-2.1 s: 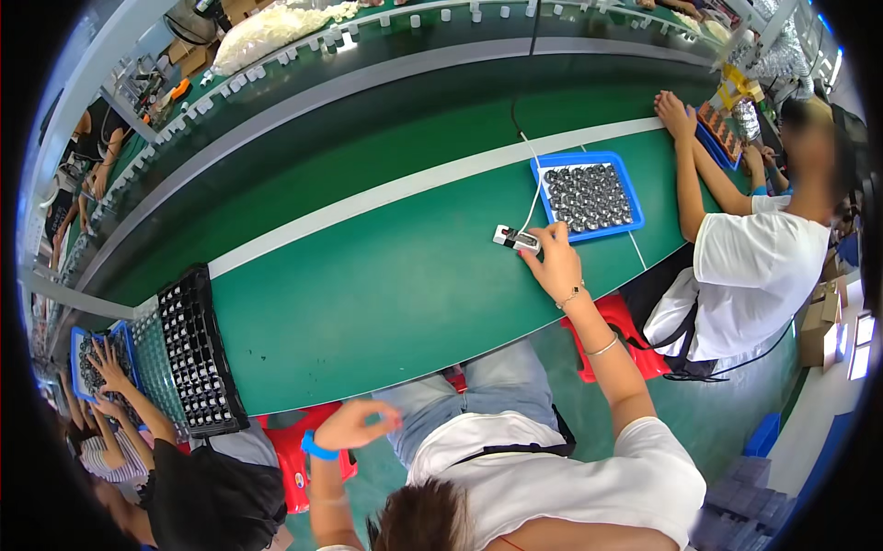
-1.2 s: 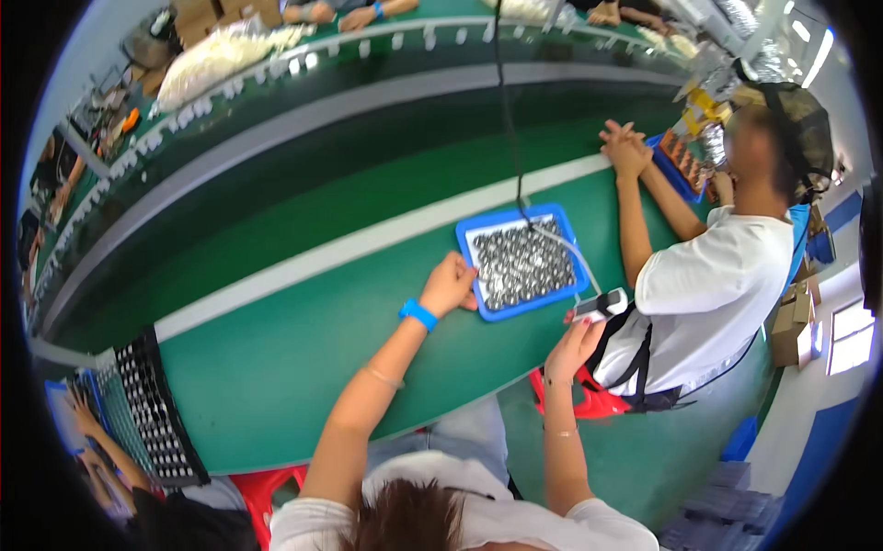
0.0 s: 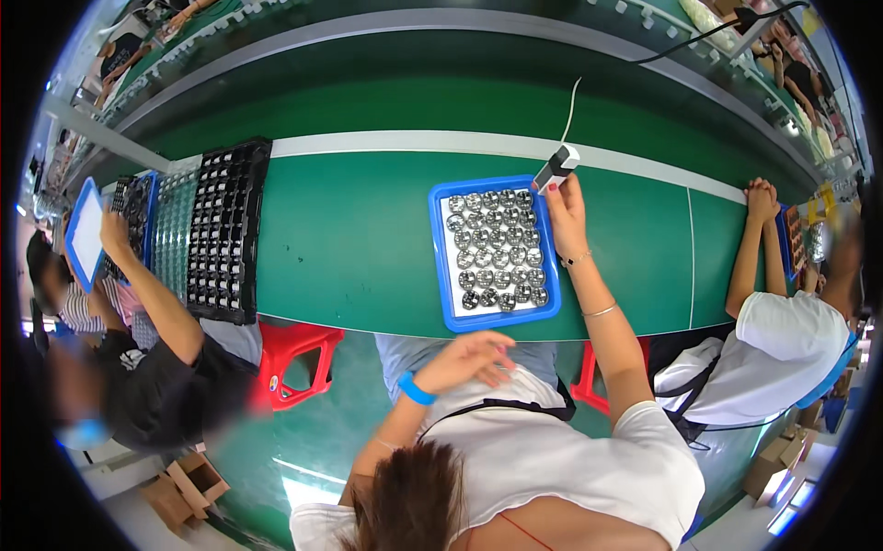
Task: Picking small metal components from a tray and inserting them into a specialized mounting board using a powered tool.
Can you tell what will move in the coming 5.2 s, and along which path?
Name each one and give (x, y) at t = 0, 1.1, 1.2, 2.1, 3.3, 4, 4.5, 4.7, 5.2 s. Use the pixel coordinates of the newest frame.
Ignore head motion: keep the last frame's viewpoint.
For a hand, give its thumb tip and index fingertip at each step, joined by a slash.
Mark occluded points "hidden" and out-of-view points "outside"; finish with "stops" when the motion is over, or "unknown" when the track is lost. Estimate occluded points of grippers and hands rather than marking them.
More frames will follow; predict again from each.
white corded tester with black tape: (556, 168) (614, 240) (617, 234) (621, 235) (618, 235) (603, 186) (590, 214) (594, 241) (577, 221)
blue tray of round metal components: (494, 252) (503, 268) (504, 271) (507, 276) (500, 272) (491, 270) (494, 250) stops
left hand: (500, 351)/(514, 350) (442, 239)/(438, 235) (441, 247)/(437, 242) (445, 251)/(441, 246) (442, 250)/(440, 241) (439, 261)/(439, 257) (478, 240)/(477, 232) (533, 248)/(533, 237) (504, 238)/(502, 227)
right hand: (547, 187)/(546, 174) (605, 248)/(603, 238) (611, 243)/(611, 233) (613, 245)/(615, 232) (611, 244)/(609, 231) (598, 197)/(598, 183) (576, 226)/(585, 206) (579, 252)/(587, 230) (561, 230)/(565, 210)

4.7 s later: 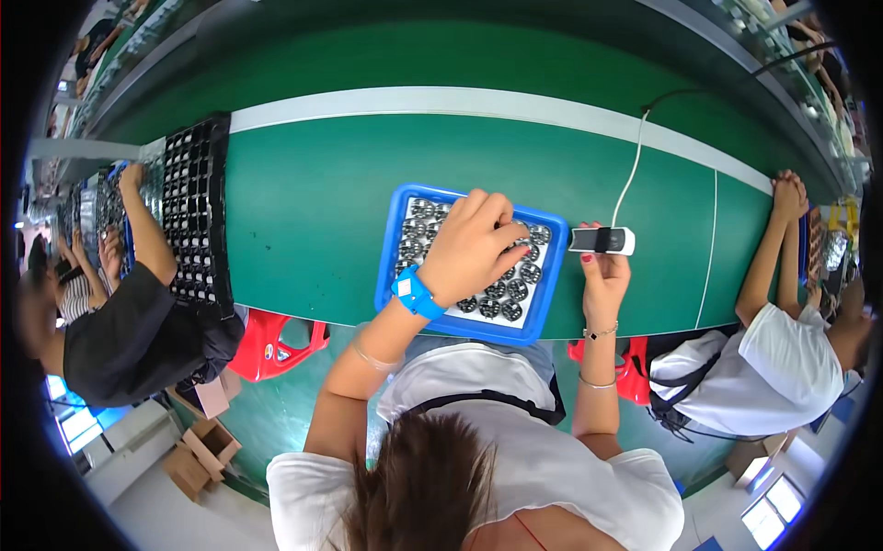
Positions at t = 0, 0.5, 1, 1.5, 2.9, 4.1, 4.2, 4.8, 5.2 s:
white corded tester with black tape: (602, 241) (583, 218) (584, 231) (575, 242) (566, 259) (579, 279) (575, 279) (609, 268) (572, 305)
left hand: (522, 250)/(524, 237) (485, 237)/(483, 222) (518, 241)/(521, 233) (536, 259)/(537, 241) (511, 270)/(512, 257) (524, 287)/(520, 277) (525, 288)/(521, 278) (520, 289)/(520, 281) (504, 309)/(509, 296)
right hand: (581, 254)/(595, 225) (561, 229)/(570, 200) (562, 243)/(572, 209) (552, 254)/(564, 221) (546, 275)/(557, 244) (559, 291)/(570, 263) (557, 292)/(567, 262) (577, 286)/(590, 255) (552, 318)/(563, 289)

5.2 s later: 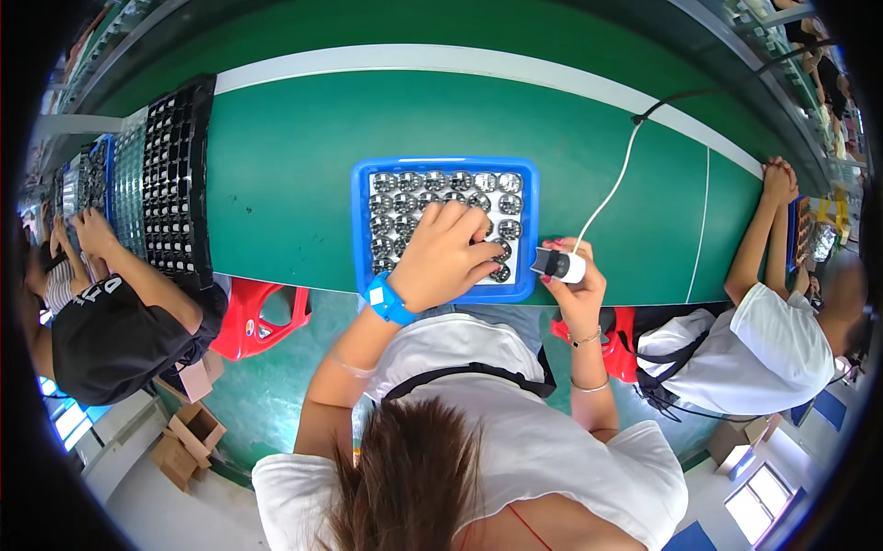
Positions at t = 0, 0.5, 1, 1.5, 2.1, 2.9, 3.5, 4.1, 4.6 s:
white corded tester with black tape: (560, 264) (544, 268) (543, 289) (536, 289) (570, 271) (534, 282) (559, 262) (526, 270) (555, 251)
small round metal component: (499, 251) (516, 258) (505, 250) stops
left hand: (493, 266)/(498, 252) (508, 272)/(504, 263) (494, 288)/(499, 277) (505, 289)/(500, 281) (485, 292)/(487, 275) (498, 288)/(497, 281) (486, 296)/(487, 284) (490, 279)/(492, 271) (486, 267)/(485, 254)
right hand: (540, 277)/(551, 248) (528, 282)/(536, 252) (529, 296)/(539, 271) (526, 295)/(533, 273) (546, 289)/(566, 252) (515, 295)/(533, 265) (544, 281)/(561, 248) (518, 284)/(524, 253) (541, 265)/(563, 230)

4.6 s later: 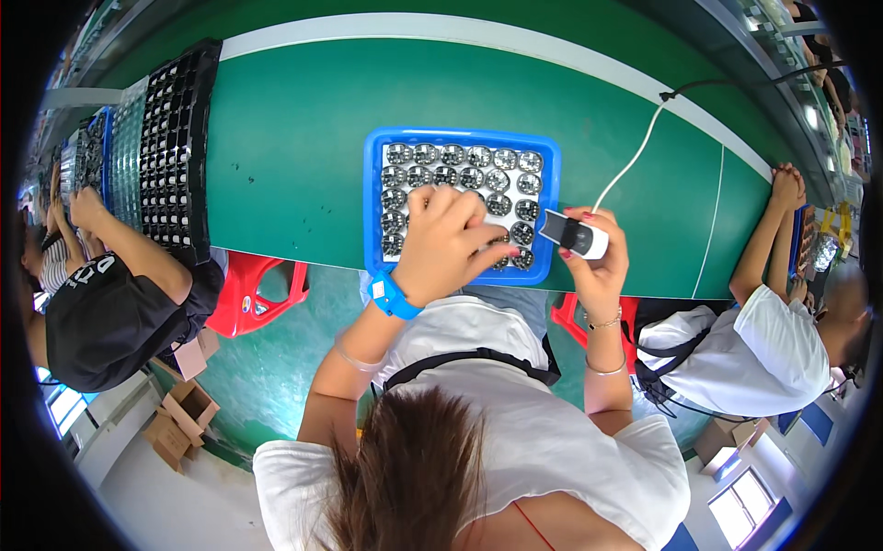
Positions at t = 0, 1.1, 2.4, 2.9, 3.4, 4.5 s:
white corded tester with black tape: (574, 236) (565, 208) (556, 179) (594, 168) (545, 175) (575, 134)
small round metal component: hidden hidden hidden hidden (506, 161) (521, 121)
left hand: (503, 248)/(502, 234) (497, 199)/(497, 188) (517, 183)/(514, 175) (510, 176)/(505, 168) (490, 175)/(490, 165) unknown
right hand: (559, 249)/(584, 215) (549, 226)/(566, 190) (545, 200)/(556, 160) (583, 183)/(610, 150) (537, 195)/(547, 156) (537, 129)/(553, 122)

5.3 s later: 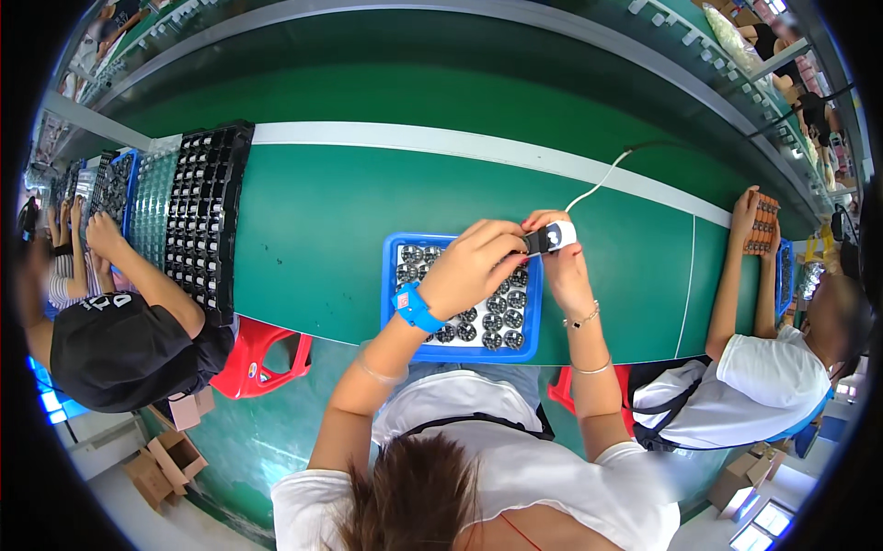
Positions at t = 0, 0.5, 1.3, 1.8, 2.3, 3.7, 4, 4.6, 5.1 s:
white corded tester with black tape: (550, 238) (567, 244) (523, 291) (515, 293) (537, 305) (513, 335) (511, 333) (530, 342) (501, 355)
small round metal component: (526, 244) (496, 261) hidden hidden hidden hidden hidden hidden hidden
left hand: (517, 261)/(518, 250) (487, 266)/(489, 257) (471, 285)/(467, 276) (485, 300)/(484, 290) (478, 289)/(480, 278) (464, 327)/(467, 320) (482, 335)/(484, 328) (469, 336)/(468, 327) (473, 354)/(475, 347)
right hand: (574, 244)/(535, 223) (562, 258)/(564, 231) (526, 314)/(532, 280) (522, 308)/(527, 279) (533, 321)/(546, 291) (516, 347)/(521, 320) (512, 347)/(519, 322) (525, 356)/(538, 326) (506, 366)/(512, 345)

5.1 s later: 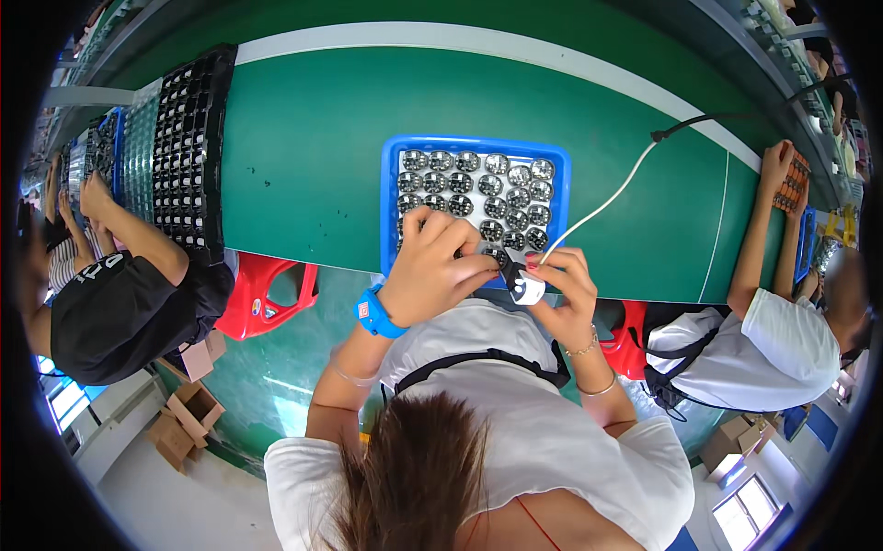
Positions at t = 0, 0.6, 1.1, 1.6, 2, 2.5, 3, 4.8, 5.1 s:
white corded tester with black tape: (519, 280) (510, 273) (547, 248) (505, 252) (549, 229) (579, 220) (582, 234) (588, 226) (583, 206)
small round metal component: (493, 260) (463, 257) stops
small round metal component: hidden hidden hidden (474, 240) (468, 234) (493, 207) (516, 212) (549, 213) (467, 206)
left hand: (488, 278)/(490, 270) (458, 274)/(457, 266) (461, 276)/(461, 267) (469, 260)/(472, 250) (465, 250)/(466, 241) (479, 227)/(478, 216) (506, 231)/(504, 219) (546, 235)/(545, 223) (470, 226)/(470, 217)
right hand: (524, 293)/(532, 269) (512, 285)/(517, 257) (540, 269)/(554, 231) (507, 267)/(507, 234) (543, 249)/(559, 215) (538, 230)/(574, 195) (532, 220)/(565, 211) (569, 241)/(587, 206) (567, 226)/(591, 193)

